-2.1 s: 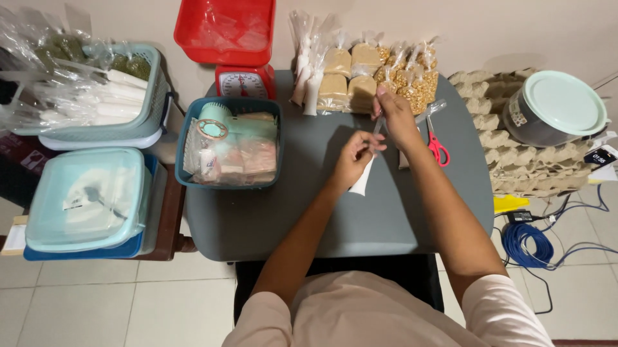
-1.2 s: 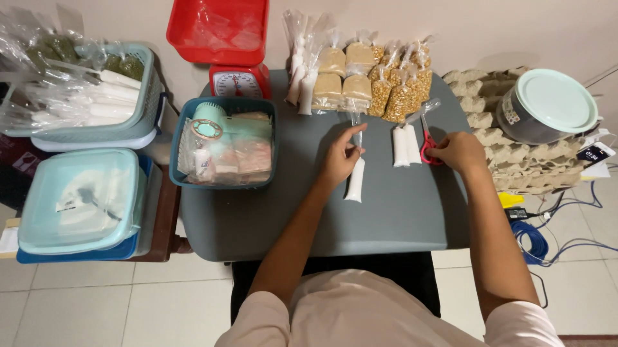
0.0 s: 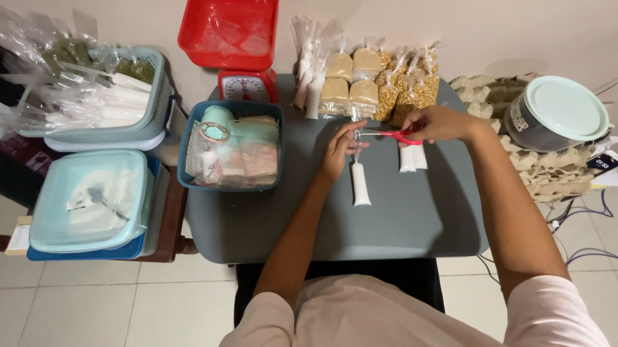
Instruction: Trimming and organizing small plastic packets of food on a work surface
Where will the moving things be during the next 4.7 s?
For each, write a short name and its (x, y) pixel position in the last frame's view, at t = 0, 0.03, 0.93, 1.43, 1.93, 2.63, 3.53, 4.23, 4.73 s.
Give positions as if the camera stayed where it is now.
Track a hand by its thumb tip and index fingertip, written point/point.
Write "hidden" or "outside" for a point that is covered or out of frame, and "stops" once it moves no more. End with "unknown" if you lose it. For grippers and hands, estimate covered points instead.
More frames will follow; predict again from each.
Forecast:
red-handled scissors: (396, 136) (396, 136) (386, 137) (368, 136) stops
slim packet of white powder: (359, 182) (359, 182) (360, 182) (361, 181) (361, 181) (361, 181) (361, 181) (359, 142) (357, 144)
clear plastic offcut: hidden hidden hidden (339, 116) (338, 116) outside hidden hidden hidden
left hand: (350, 133)/(363, 122) (350, 133)/(363, 122) (349, 131)/(363, 122) (341, 130)/(346, 122) (342, 128)/(345, 124) (255, 5)/outside (372, 160)/(353, 147) (355, 132)/(350, 121) (361, 136)/(357, 121)
right hand: (405, 143)/(402, 135) (403, 143)/(400, 135) (396, 141)/(391, 139) (374, 154)/(376, 144) (372, 152)/(377, 150) (371, 150)/(374, 151) (373, 150)/(377, 151) (355, 159)/(364, 147) (352, 162)/(358, 144)

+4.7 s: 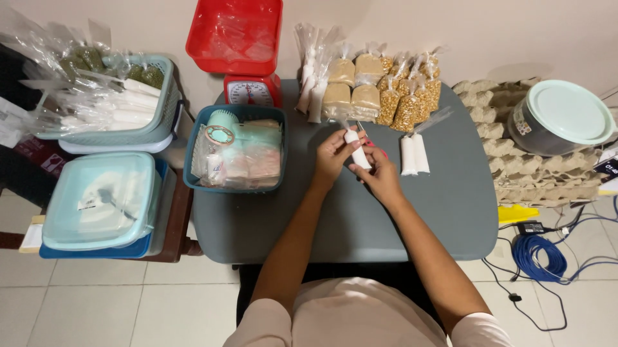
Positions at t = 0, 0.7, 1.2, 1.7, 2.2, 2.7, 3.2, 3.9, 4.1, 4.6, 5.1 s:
slim packet of white powder: (356, 149) (355, 148) (355, 151) (360, 149) (241, 78) (72, 52) (132, 75) hidden hidden hidden hidden
left hand: (360, 141)/(357, 126) (367, 147)/(365, 139) (355, 136)/(357, 130) (365, 142)/(357, 136) (232, 66)/(226, 67) (85, 47)/(69, 47) (128, 63)/(114, 67) (137, 73)/(145, 60) (139, 84)/(140, 86) (117, 62)/(113, 55) (307, 94)/(303, 76)
right hand: (351, 166)/(357, 149) (352, 163)/(354, 157) (349, 167)/(353, 157) (352, 164)/(354, 152) (352, 166)/(350, 155) (350, 165)/(348, 156) (351, 162)/(349, 155) (351, 162)/(348, 154) (351, 163)/(348, 155) (347, 163)/(345, 154) (359, 159)/(358, 149)

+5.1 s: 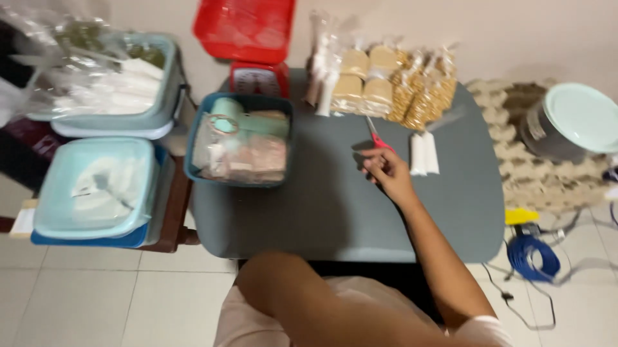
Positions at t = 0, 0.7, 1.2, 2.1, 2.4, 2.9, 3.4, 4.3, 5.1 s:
slim packet of white powder: (418, 154) (418, 154) (418, 154) (413, 143) (409, 139) (376, 151) (369, 152) stops
left hand: (321, 102)/(317, 81) (288, 179)/(294, 166) (361, 193)/(379, 180) (410, 169)/(420, 156) (375, 154)/(382, 147) (377, 139)/(374, 134) (377, 141)/(377, 135) (371, 137)/(366, 128) (376, 145)/(377, 131)
right hand: (366, 163)/(365, 152) (393, 142)/(398, 137) (405, 144)/(410, 140) (406, 154)/(420, 141) (404, 144)/(416, 133) (376, 151)/(387, 139) (362, 163)/(373, 147) (360, 165)/(364, 151) (362, 165)/(371, 153)

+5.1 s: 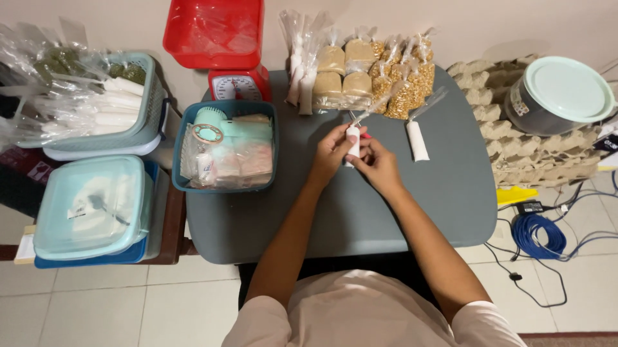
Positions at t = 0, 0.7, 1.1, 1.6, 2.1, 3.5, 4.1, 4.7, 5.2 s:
slim packet of white powder: (352, 145) (351, 142) (338, 146) (359, 170) (370, 160) (359, 178) (365, 168) (355, 145) (355, 140)
left hand: (357, 136)/(359, 122) (354, 130)/(358, 119) (328, 123)/(344, 126) (372, 149)/(376, 145) (379, 155)/(382, 159) (380, 156)/(372, 161) (380, 159)/(376, 145) (350, 129)/(351, 118) (365, 140)/(360, 127)
right hand: (347, 158)/(355, 145) (346, 159)/(350, 147) (339, 169)/(343, 153) (377, 134)/(369, 135) (385, 128)/(367, 132) (385, 127)/(368, 134) (394, 126)/(375, 131) (357, 157)/(356, 142) (354, 158)/(359, 140)

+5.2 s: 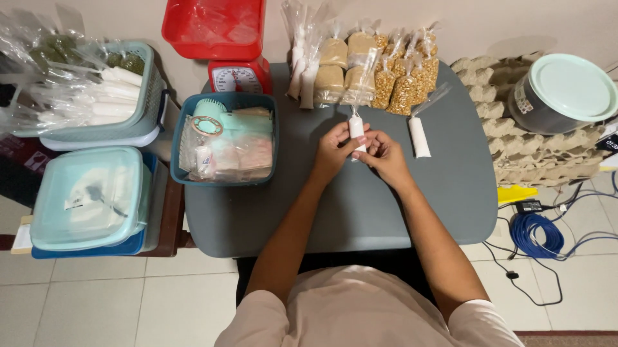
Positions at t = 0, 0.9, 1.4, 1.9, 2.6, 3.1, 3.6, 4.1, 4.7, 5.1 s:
red-handled scissors: (365, 129) (365, 129) (365, 129) (366, 134) (378, 125) (385, 116) (388, 115) (389, 111) (390, 115) (391, 124)
slim packet of white powder: (357, 136) (352, 138) (345, 141) (345, 151) (341, 146) (339, 142) (356, 142) (353, 149) (351, 156) (352, 163)
left hand: (368, 137)/(363, 123) (355, 125)/(354, 115) (341, 120)/(350, 116) (354, 132)/(355, 128) (360, 152)/(345, 124) (343, 147)/(340, 130) (360, 149)/(360, 122) (357, 156)/(354, 129) (354, 134)/(356, 130) (362, 139)/(367, 136)
right hand: (356, 154)/(361, 137) (353, 158)/(358, 144) (362, 142)/(365, 139) (371, 144)/(380, 143) (382, 134)/(388, 135) (389, 126)/(390, 127) (390, 127)/(390, 121) (391, 126)/(390, 119) (388, 129)/(388, 121) (372, 131)/(382, 128)

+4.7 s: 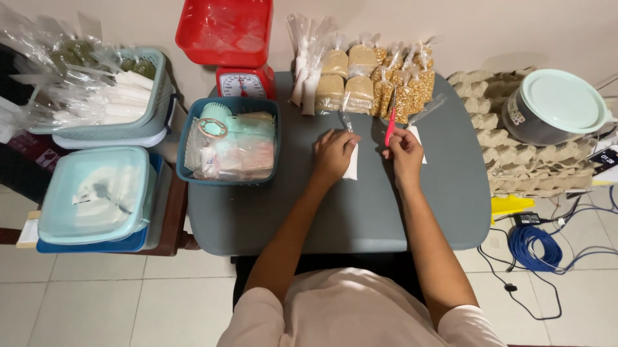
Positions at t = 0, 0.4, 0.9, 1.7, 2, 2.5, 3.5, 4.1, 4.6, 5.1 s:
red-handled scissors: (391, 123) (393, 132) (394, 132) (404, 91) (400, 87) (401, 80) (373, 97) (397, 133) (391, 132) (383, 129)
slim packet of white powder: (352, 162) (354, 169) (354, 180) (355, 173) (356, 173) (357, 172) (354, 182) stops
left hand: (356, 141)/(358, 138) (364, 146)/(369, 143) (370, 157)/(374, 156) (365, 149)/(366, 152) (367, 149)/(367, 152) (365, 146)/(364, 151) (361, 160)/(368, 129) (348, 139)/(357, 123) stops
right hand: (389, 137)/(390, 129) (374, 138)/(384, 136) (367, 143)/(380, 137) (379, 104)/(394, 102) (378, 99)/(393, 96) (379, 94)/(394, 90) (356, 113)/(366, 103) (403, 142)/(399, 136) (398, 141)/(394, 134) (390, 136)/(386, 133)

